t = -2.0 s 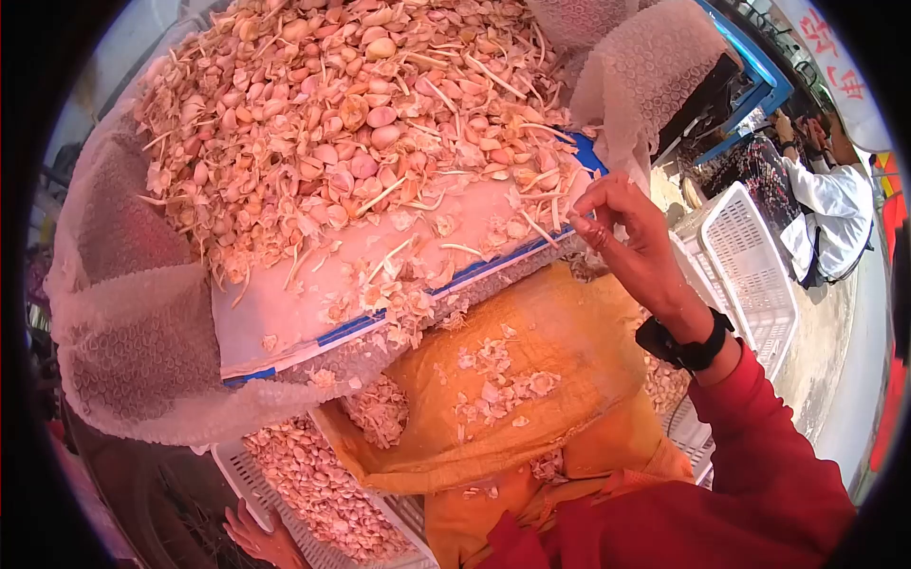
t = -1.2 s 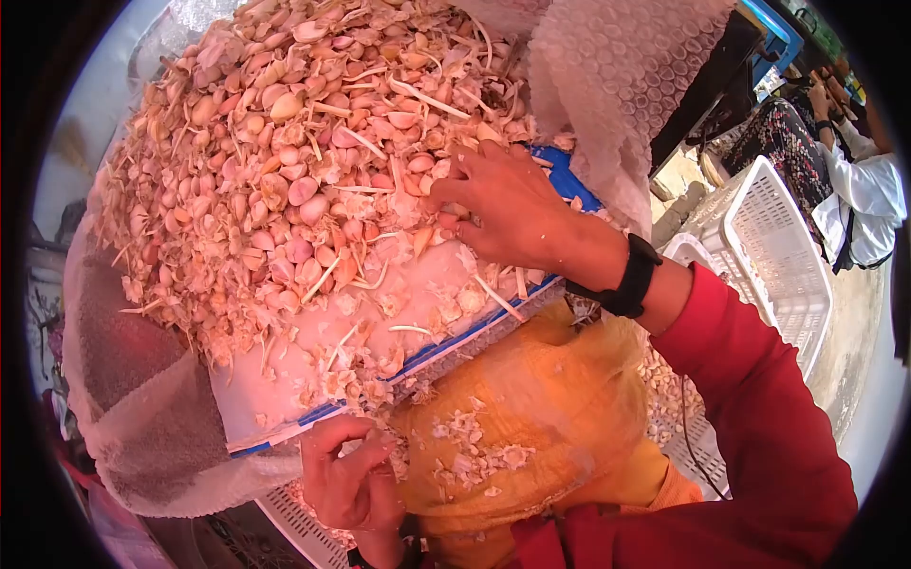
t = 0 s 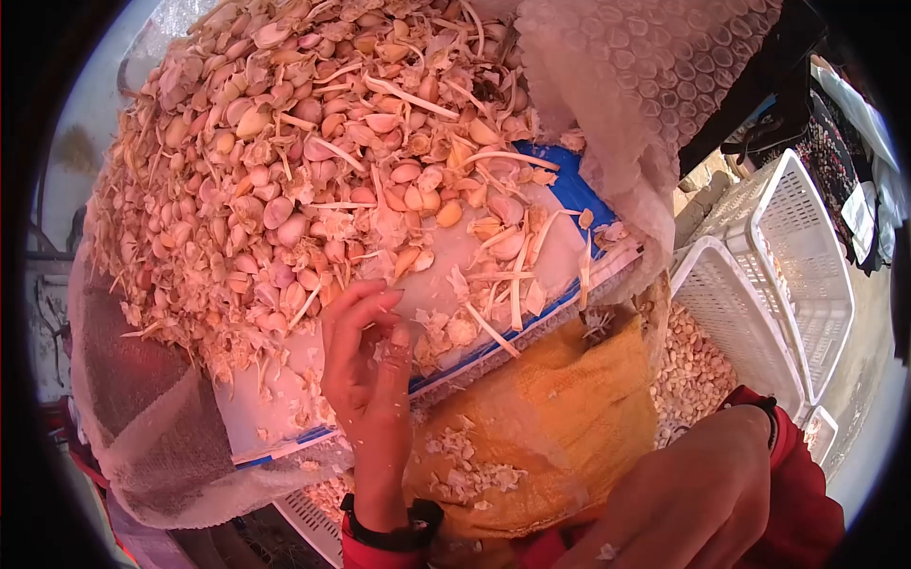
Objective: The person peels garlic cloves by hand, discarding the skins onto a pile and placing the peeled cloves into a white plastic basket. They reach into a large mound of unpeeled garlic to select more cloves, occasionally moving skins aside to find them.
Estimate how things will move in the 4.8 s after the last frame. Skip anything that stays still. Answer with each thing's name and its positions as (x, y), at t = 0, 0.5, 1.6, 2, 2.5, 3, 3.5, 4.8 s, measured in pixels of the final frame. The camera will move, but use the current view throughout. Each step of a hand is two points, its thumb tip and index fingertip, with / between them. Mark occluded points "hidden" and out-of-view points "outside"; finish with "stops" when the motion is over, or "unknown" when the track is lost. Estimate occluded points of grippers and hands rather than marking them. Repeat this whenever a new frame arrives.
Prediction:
pale pink garlic clove: (507, 245) (507, 245) (507, 245) (496, 244) (490, 261) hidden hidden (457, 439)
slim orange garlic clove: (406, 262) hidden (414, 448) (404, 443) (412, 440) (427, 468) (475, 484) hidden
left hand: (403, 332)/(395, 293) (426, 306)/(420, 264) (371, 397)/(403, 407) (388, 395)/(397, 436) (396, 387)/(409, 425) (408, 414)/(426, 458) (472, 431)/(487, 472) (445, 386)/(459, 415)
right hand: outside (722, 557)/(702, 568) (452, 477)/(440, 437) (516, 246)/(507, 241) (500, 266)/(491, 239) unknown

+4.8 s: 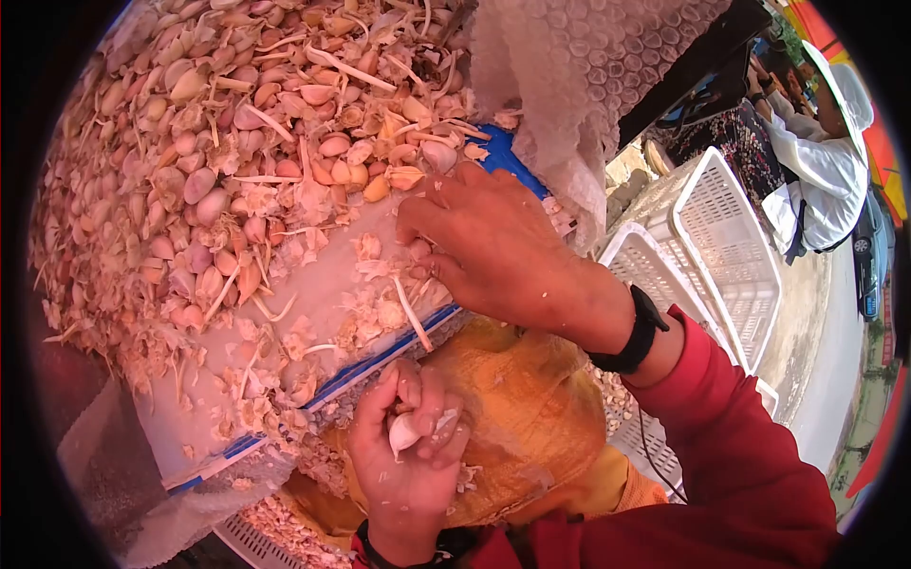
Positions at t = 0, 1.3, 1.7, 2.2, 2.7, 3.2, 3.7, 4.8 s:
pink garlic clove with loose skin: (438, 155) (438, 155) (438, 155) (438, 155) (439, 157) (441, 331) hidden hidden
pale pink garlic clove: (403, 431) (389, 415) (401, 401) (389, 413) (377, 412) (372, 476) hidden outside
slim orange garlic clove: hidden (367, 407) (375, 396) (365, 402) (350, 403) (341, 459) hidden hidden
left hand: (383, 370)/(402, 401) (358, 362)/(376, 393) (354, 358)/(387, 367) (350, 357)/(375, 373) (344, 362)/(360, 381) (317, 397)/(348, 428) outside outside
right hand: (438, 248)/(423, 228) (455, 200)/(438, 196) (416, 322)/(404, 306) (455, 236)/(448, 223) (447, 157)/(447, 141) (459, 342)/(429, 308) unknown

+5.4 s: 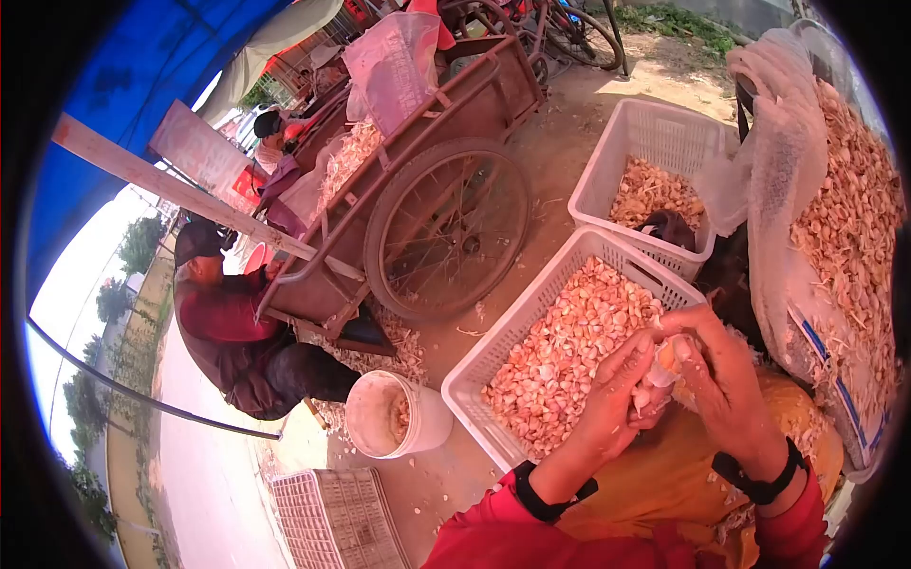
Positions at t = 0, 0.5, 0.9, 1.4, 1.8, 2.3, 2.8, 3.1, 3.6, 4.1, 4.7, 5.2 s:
pink garlic clove with loose skin: (665, 363) (682, 349) (680, 341) (687, 332) (706, 333) (707, 338) hidden hidden hidden hidden hidden hidden
left hand: (639, 341)/(669, 333) (680, 347)/(682, 339) (667, 340)/(671, 336) (670, 334)/(671, 327) (683, 328)/(690, 327) (692, 333)/(696, 333) (672, 297)/(677, 293) (621, 310)/(631, 314) (761, 347)/(749, 361) (836, 368)/(821, 381) (854, 390)/(838, 400) (860, 424)/(838, 437)
right hand: (684, 345)/(672, 323) (685, 349)/(690, 349) (679, 346)/(686, 344) (686, 341)/(690, 334) (701, 335)/(707, 334) (699, 346)/(705, 342) (693, 323)/(697, 306) (720, 353)/(717, 329) unknown

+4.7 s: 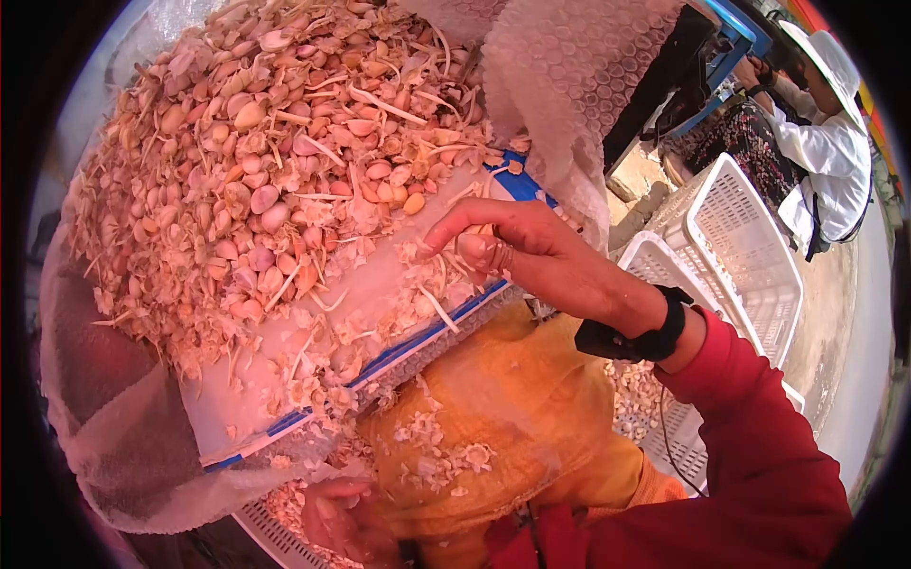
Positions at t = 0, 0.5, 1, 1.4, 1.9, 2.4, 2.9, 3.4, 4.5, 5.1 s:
yellow-orange garlic clove: (414, 203) (414, 203) (414, 203) (411, 203) (370, 447) (362, 454) (336, 459) (346, 449) hidden hidden
papery garlic clove: hidden hidden hidden hidden hidden hidden hidden (438, 193) outside (366, 514)
left hand: (317, 507)/(345, 489) (371, 537)/(402, 516) (355, 476)/(398, 467) (311, 453)/(355, 463) (331, 402)/(349, 425) (334, 410)/(353, 431) (315, 425)/(329, 456) (329, 416)/(341, 441) outside/(344, 529) (378, 568)/(396, 536)

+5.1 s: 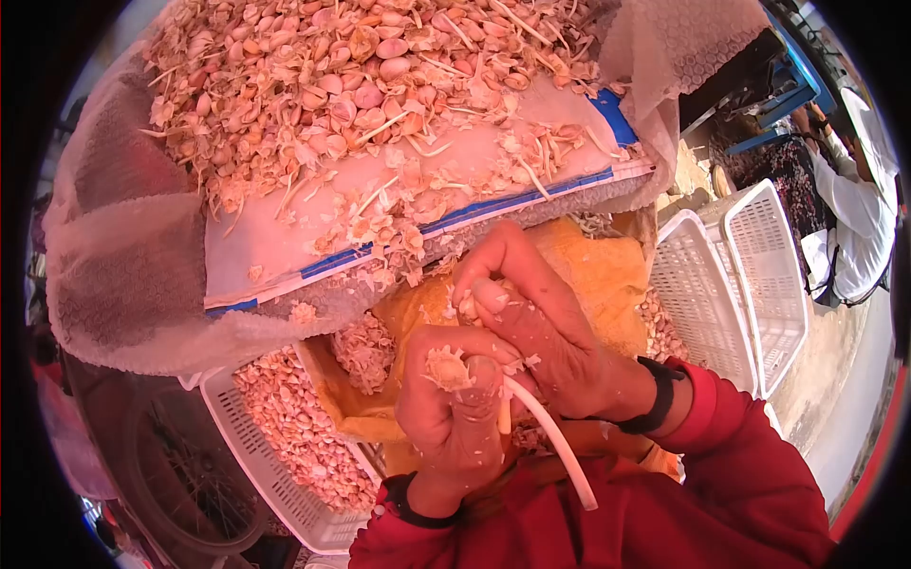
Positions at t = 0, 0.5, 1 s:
garlic stalk with root base: (524, 398) (424, 384) (391, 460)
papery garlic clove: (470, 304) (465, 343) (371, 451)
left hand: (477, 371)/(485, 353) (432, 408)/(382, 355) (410, 462)/(359, 439)
right hand: (492, 286)/(468, 295) (466, 309)/(442, 343) (358, 424)/(364, 432)

